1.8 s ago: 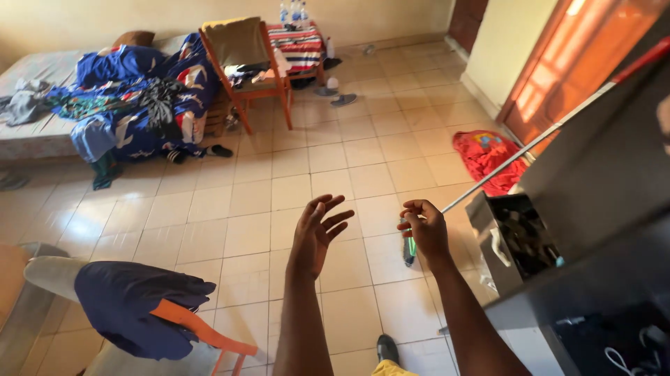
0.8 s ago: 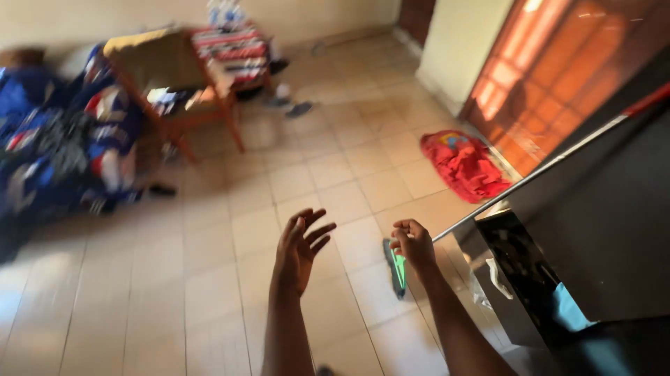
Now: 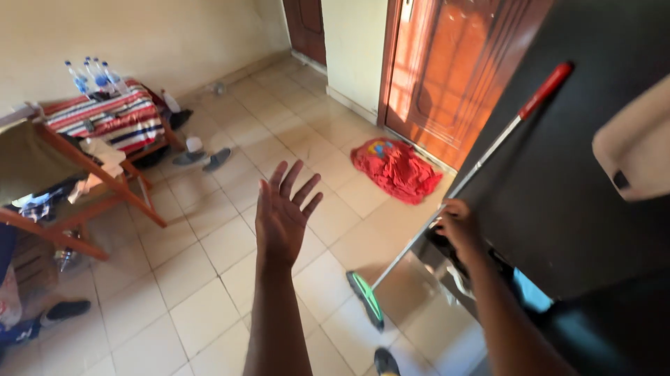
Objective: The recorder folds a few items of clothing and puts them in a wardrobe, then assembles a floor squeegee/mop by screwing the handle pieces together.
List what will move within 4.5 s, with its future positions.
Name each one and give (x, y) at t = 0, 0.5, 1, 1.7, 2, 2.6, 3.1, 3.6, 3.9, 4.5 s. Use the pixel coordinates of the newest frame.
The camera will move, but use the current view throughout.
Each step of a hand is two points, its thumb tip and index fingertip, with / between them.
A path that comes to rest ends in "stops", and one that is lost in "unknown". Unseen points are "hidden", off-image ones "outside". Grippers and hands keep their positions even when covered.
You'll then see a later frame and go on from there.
green broom with metal pole and red grip: (461, 185) (466, 186) (408, 168) (234, 201) (157, 223) outside outside outside outside outside
left hand: (260, 178)/(287, 158) (307, 126)/(321, 119) (267, 152)/(283, 142) outside outside outside outside unknown
right hand: (441, 212)/(442, 203) (502, 137)/(524, 129) (413, 82)/(421, 93) (152, 121)/(168, 129) (73, 120)/(93, 133) outside outside outside outside outside

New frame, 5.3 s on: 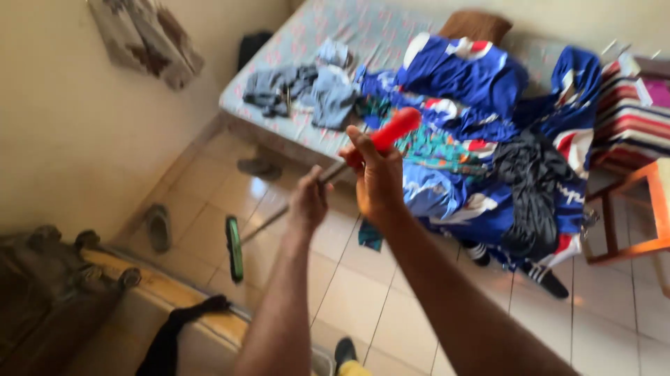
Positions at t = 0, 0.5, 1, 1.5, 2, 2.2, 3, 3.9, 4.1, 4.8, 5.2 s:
green broom with metal pole and red grip: (298, 202) (250, 221) (321, 213) (312, 207) (433, 297) (521, 352) (499, 332) (536, 358) (513, 366) outside outside
left hand: (325, 184)/(316, 170) (285, 231)/(278, 228) (339, 227)/(342, 220) (336, 222)/(332, 214) (438, 295)/(445, 295) (510, 338)/(512, 341) (492, 327)/(496, 317) (517, 354)/(506, 346) (496, 360)/(497, 343) outside outside
right hand: (362, 139)/(364, 146) (279, 217)/(276, 222) (337, 156)/(338, 168) (346, 191)/(339, 203) (559, 299)/(553, 330) outside (655, 351)/outside outside outside outside outside

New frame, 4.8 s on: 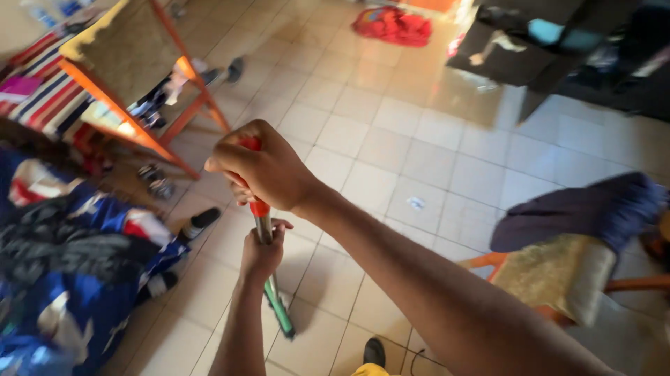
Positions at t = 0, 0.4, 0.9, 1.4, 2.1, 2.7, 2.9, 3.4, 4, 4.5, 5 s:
green broom with metal pole and red grip: (265, 249) (283, 273) (244, 197) (144, 203) (146, 186) (195, 223) (242, 192) (285, 155) (319, 111) (284, 123) (278, 104)
left hand: (282, 229)/(290, 231) (294, 263)/(299, 261) (266, 184)/(273, 186) (196, 199)/(192, 189) (207, 178)/(210, 181) (226, 223)/(231, 213) (262, 192)/(266, 181) (291, 157)/(295, 163) (321, 110)/(328, 115) (292, 126)/(295, 137) (288, 119)/(291, 106)
right hand: (210, 165)/(245, 181) (289, 193)/(312, 202) (172, 99)/(204, 113) (111, 108)/(142, 133) (102, 83)/(127, 108) (192, 147)/(211, 161) (245, 109)/(262, 124) (266, 42)/(282, 64) outside/(335, 22) (280, 19)/(293, 37) (280, 8)/(297, 22)

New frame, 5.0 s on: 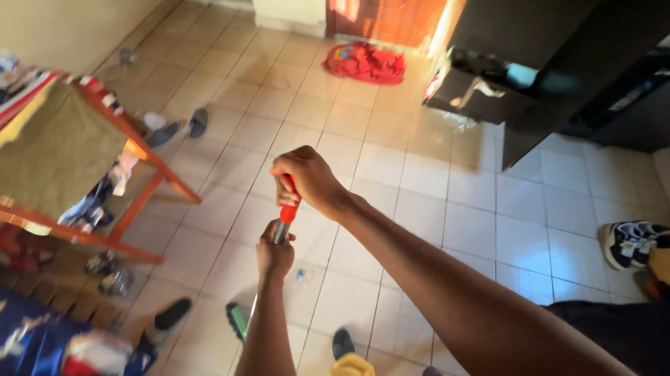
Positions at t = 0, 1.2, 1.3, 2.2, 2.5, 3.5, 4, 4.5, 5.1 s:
green broom with metal pole and red grip: (273, 254) (240, 227) (259, 187) (402, 250) (416, 283) (493, 324) (435, 213) (400, 76) (412, 124)
left hand: (283, 240)/(285, 221) (248, 214)/(240, 213) (262, 173)/(257, 170) (372, 260)/(363, 257) (369, 271)/(363, 263) (422, 300)/(410, 305) (384, 209)/(376, 202) (359, 112)/(358, 110) (379, 161)/(370, 156)
right hand: (273, 169)/(297, 186) (239, 149)/(256, 152) (261, 95)/(279, 103) (382, 185)/(395, 177) (390, 195)/(400, 185) (511, 253)/(519, 235) (421, 124)/(433, 120) outside (397, 33)/(404, 33)

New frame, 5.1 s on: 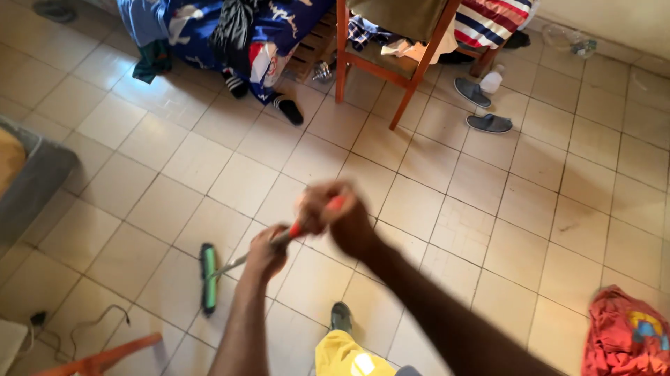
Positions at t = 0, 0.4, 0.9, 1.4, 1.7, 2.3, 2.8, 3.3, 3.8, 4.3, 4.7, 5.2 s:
green broom with metal pole and red grip: (258, 253) (288, 288) outside outside outside outside outside outside outside outside outside outside
left hand: (280, 239)/(292, 232) (310, 235)/(317, 245) (295, 358)/(287, 345) outside outside outside outside outside outside outside outside outside
right hand: (309, 199)/(329, 222) (182, 232)/(238, 255) outside outside outside outside outside outside outside unknown

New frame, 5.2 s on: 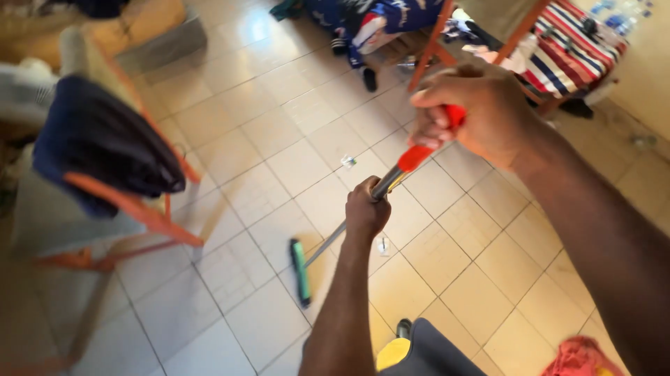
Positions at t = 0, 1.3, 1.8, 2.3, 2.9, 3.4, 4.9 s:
green broom with metal pole and red grip: (356, 214) outside (642, 218) (644, 146) (405, 91) (478, 55) (521, 2)
left hand: (376, 187)/(381, 187) (607, 190)/(607, 197) (593, 227)/(598, 225) (591, 160)/(600, 162) (403, 124)/(398, 114) (494, 95)/(494, 94) (507, 50)/(518, 53)
right hand: (423, 91)/(453, 115) outside outside outside (466, 68)/(464, 94) outside outside

